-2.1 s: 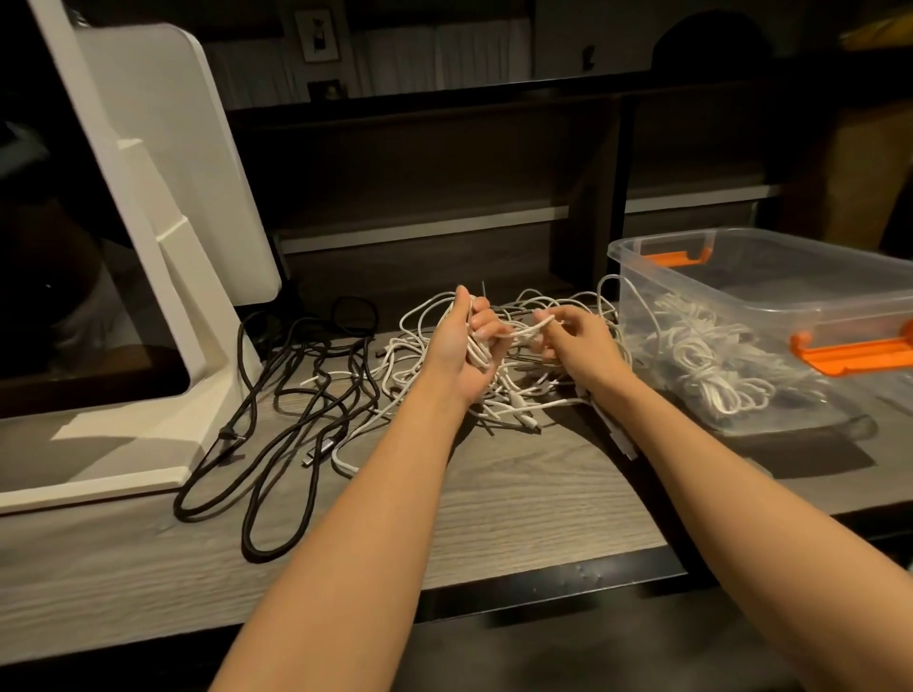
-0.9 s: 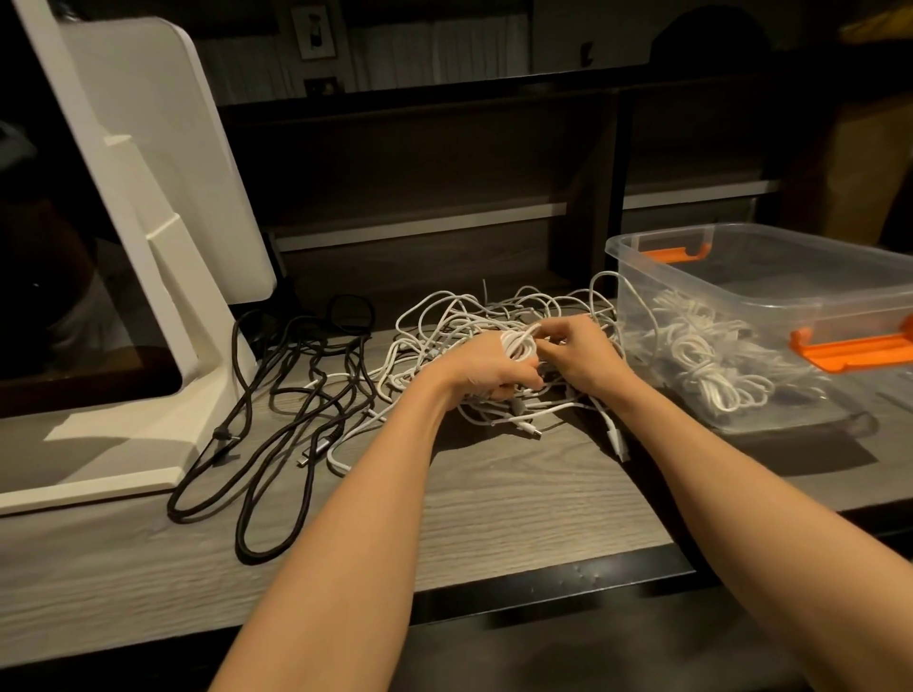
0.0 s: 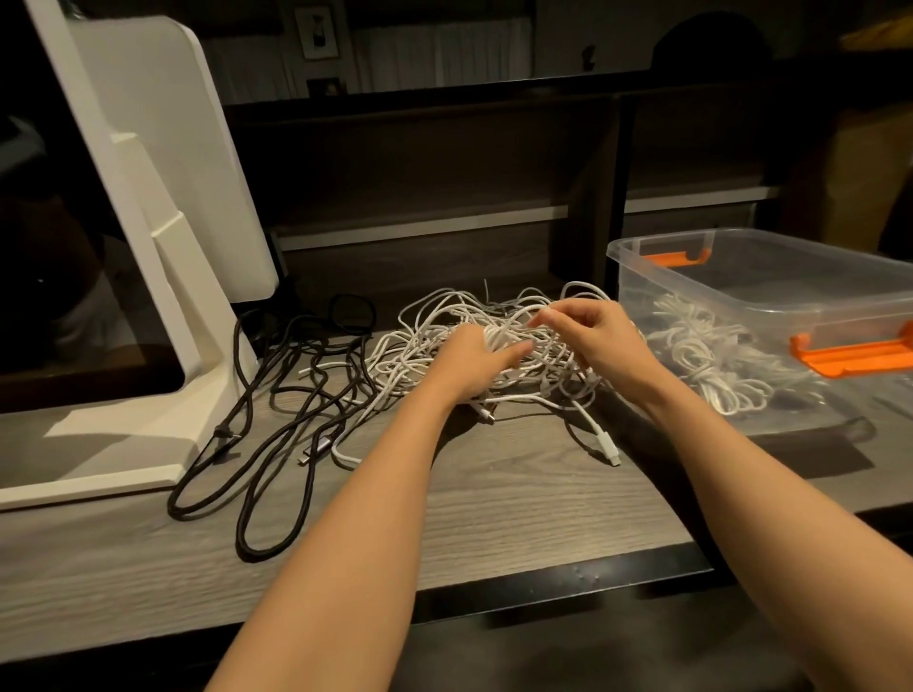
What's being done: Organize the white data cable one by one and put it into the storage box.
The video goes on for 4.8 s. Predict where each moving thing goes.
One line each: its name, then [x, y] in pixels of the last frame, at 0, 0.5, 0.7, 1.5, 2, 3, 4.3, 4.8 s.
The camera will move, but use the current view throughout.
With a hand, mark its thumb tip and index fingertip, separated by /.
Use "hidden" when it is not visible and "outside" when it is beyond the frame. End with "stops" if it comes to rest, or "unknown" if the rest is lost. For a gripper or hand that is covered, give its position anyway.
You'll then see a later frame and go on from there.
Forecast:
white data cable: [502, 335] [488, 332] [473, 331] [470, 350] [507, 347] [479, 336] [518, 348] [517, 359]
left hand: [532, 338]/[509, 366] [471, 273]/[510, 271] [443, 279]/[478, 287] [456, 287]/[476, 314] [501, 285]/[533, 341] [474, 285]/[503, 302] [518, 283]/[551, 357] [499, 275]/[560, 371]
right hand: [542, 310]/[529, 322] [540, 328]/[532, 337] [515, 352]/[507, 365] [505, 345]/[512, 339] [518, 314]/[533, 335] [528, 343]/[525, 344] [519, 323]/[538, 301] [517, 315]/[530, 327]

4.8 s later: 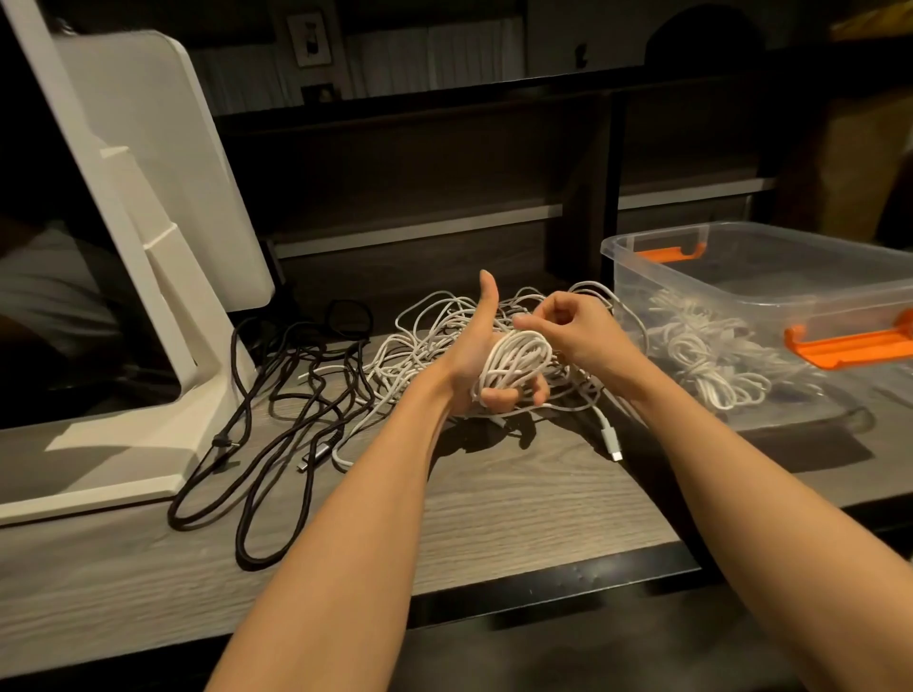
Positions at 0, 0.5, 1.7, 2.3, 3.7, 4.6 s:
white data cable: [512, 360] [515, 349] [499, 335] [471, 345] [499, 351] [513, 350]
left hand: [491, 277]/[555, 370] [484, 278]/[537, 354] [476, 285]/[504, 305] [432, 294]/[448, 313] [512, 319]/[528, 337] [524, 331]/[536, 333]
right hand: [511, 316]/[525, 327] [503, 342]/[505, 354] [506, 325]/[503, 356] [477, 367]/[504, 381] [525, 336]/[527, 334] [529, 309]/[537, 332]

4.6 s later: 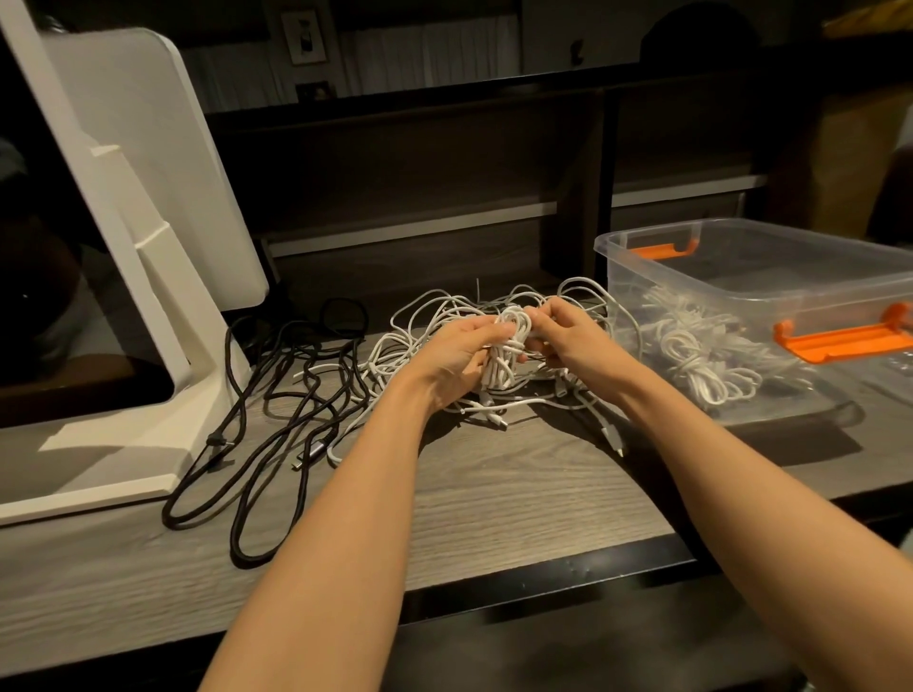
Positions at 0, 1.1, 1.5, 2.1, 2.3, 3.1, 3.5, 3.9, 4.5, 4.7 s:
white data cable: [506, 347] [491, 356] [492, 347] [485, 340] [492, 342] [483, 340] [483, 346] [493, 348] [503, 344] [508, 337]
left hand: [517, 328]/[529, 330] [500, 313]/[509, 325] [499, 298]/[519, 325] [487, 283]/[523, 310] [501, 286]/[529, 310] [492, 301]/[500, 324] [501, 306]/[506, 322] [502, 307]/[511, 321] [526, 328]/[530, 337] [525, 325]/[522, 326]
right hand: [523, 306]/[530, 328] [501, 358]/[497, 336] [506, 322]/[512, 324] [510, 302]/[509, 312] [513, 299]/[507, 324] [495, 342]/[506, 337] [501, 335]/[489, 336] [507, 336]/[507, 349] [513, 343]/[516, 357] [516, 338]/[515, 349]

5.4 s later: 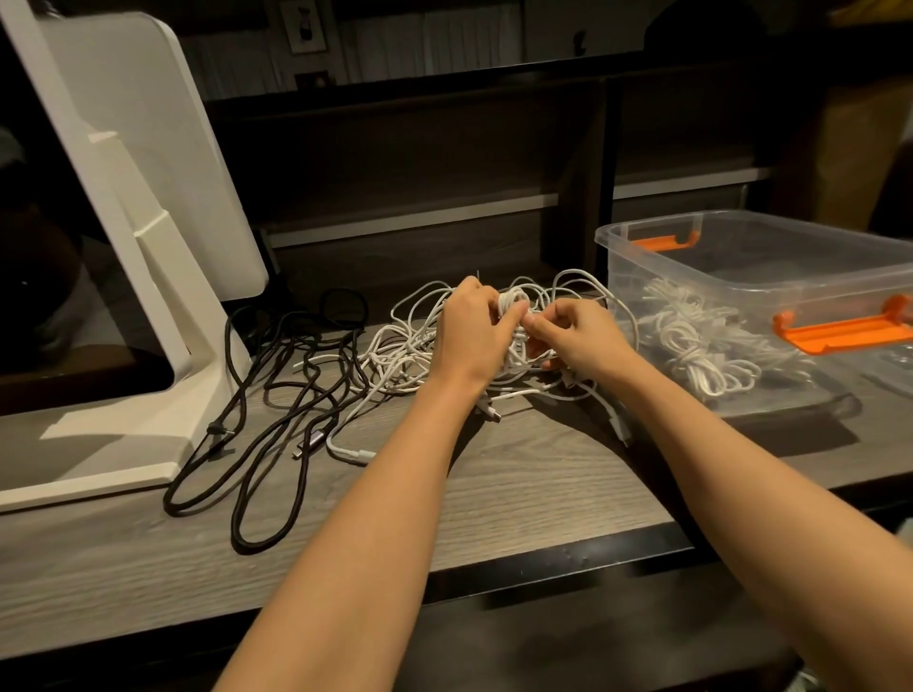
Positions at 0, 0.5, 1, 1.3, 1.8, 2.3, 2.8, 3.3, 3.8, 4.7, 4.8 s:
white data cable: [512, 317] [524, 312] [531, 320] [531, 323] [533, 325] [527, 325] [528, 323] [530, 329] [525, 320] [563, 271] [583, 251]
left hand: [521, 295]/[505, 309] [524, 309]/[520, 309] [541, 338]/[531, 301] [546, 346]/[531, 313] [552, 350]/[539, 306] [546, 349]/[531, 308] [541, 344]/[537, 295] [543, 347]/[525, 310] [529, 321]/[536, 310] [557, 289]/[549, 266] [575, 268]/[567, 247]
right hand: [520, 309]/[524, 325] [520, 314]/[533, 332] [529, 316]/[533, 344] [530, 320]/[537, 344] [526, 317]/[532, 352] [527, 323]/[532, 353] [524, 320]/[541, 357] [529, 328]/[537, 322] [534, 324]/[541, 321] [543, 259]/[551, 272] [561, 238]/[568, 246]

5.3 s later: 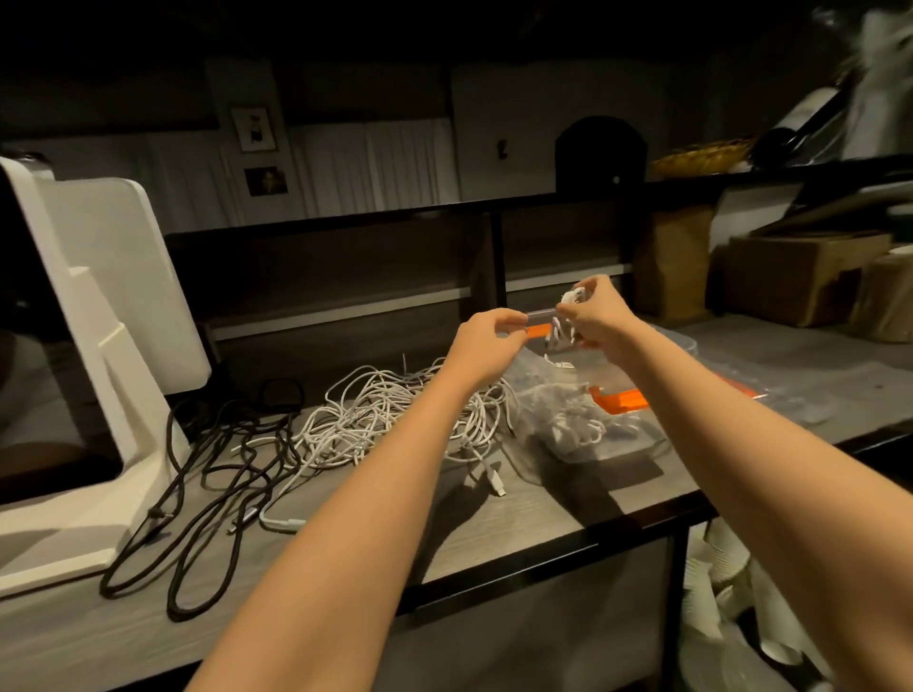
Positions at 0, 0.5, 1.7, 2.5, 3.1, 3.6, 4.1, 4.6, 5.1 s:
white data cable: [566, 318] [582, 381] hidden [601, 419] stops
white data cable: hidden hidden [470, 437] [430, 398] [405, 403] [418, 408] [426, 395] [383, 414] [426, 405]
left hand: [524, 329]/[528, 317] [519, 333]/[533, 335] [472, 425]/[460, 453] [405, 366]/[430, 390] [376, 368]/[406, 388] [402, 376]/[427, 404] [420, 372]/[423, 400] [357, 378]/[373, 385] [415, 368]/[441, 415]
right hand: [558, 308]/[575, 292] [568, 368]/[578, 358] [477, 413]/[473, 424] [435, 395]/[439, 399] [450, 406]/[430, 390] [433, 383]/[428, 375] [434, 377]/[438, 404] [442, 406]/[450, 409] [435, 397]/[434, 358]

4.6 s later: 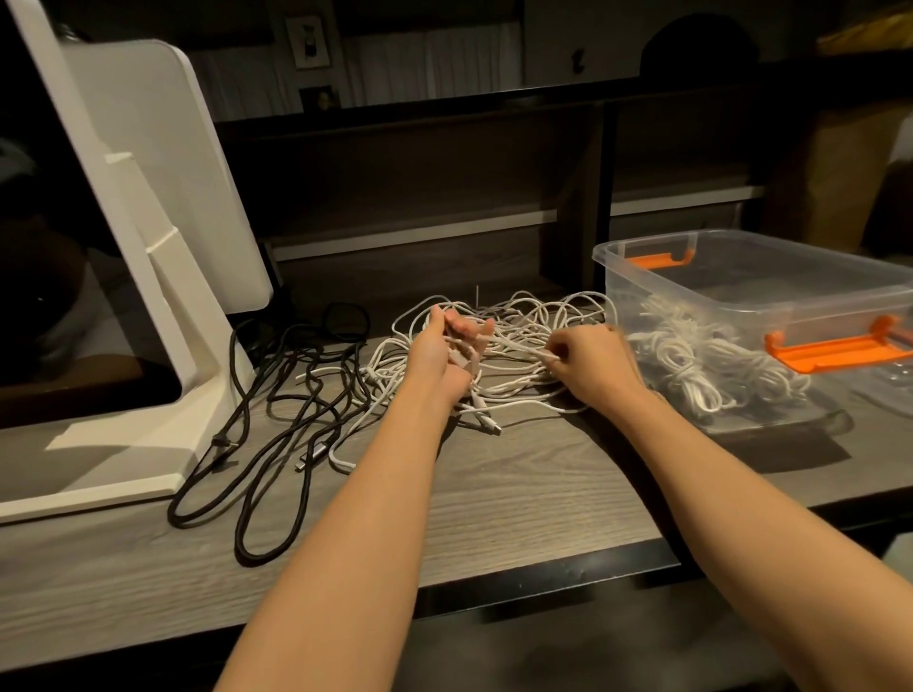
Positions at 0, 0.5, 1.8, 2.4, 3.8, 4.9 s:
white data cable: [465, 351] [522, 345] [522, 344] [501, 354] [488, 351] [476, 346]
left hand: [436, 307]/[458, 316] [511, 298]/[540, 358] [514, 298]/[527, 367] [506, 291]/[515, 339] [465, 291]/[504, 339] [470, 292]/[506, 322]
right hand: [535, 347]/[543, 351] [532, 336]/[535, 287] [530, 317]/[529, 317] [525, 345]/[516, 351] [515, 313]/[530, 301] [538, 306]/[531, 313]

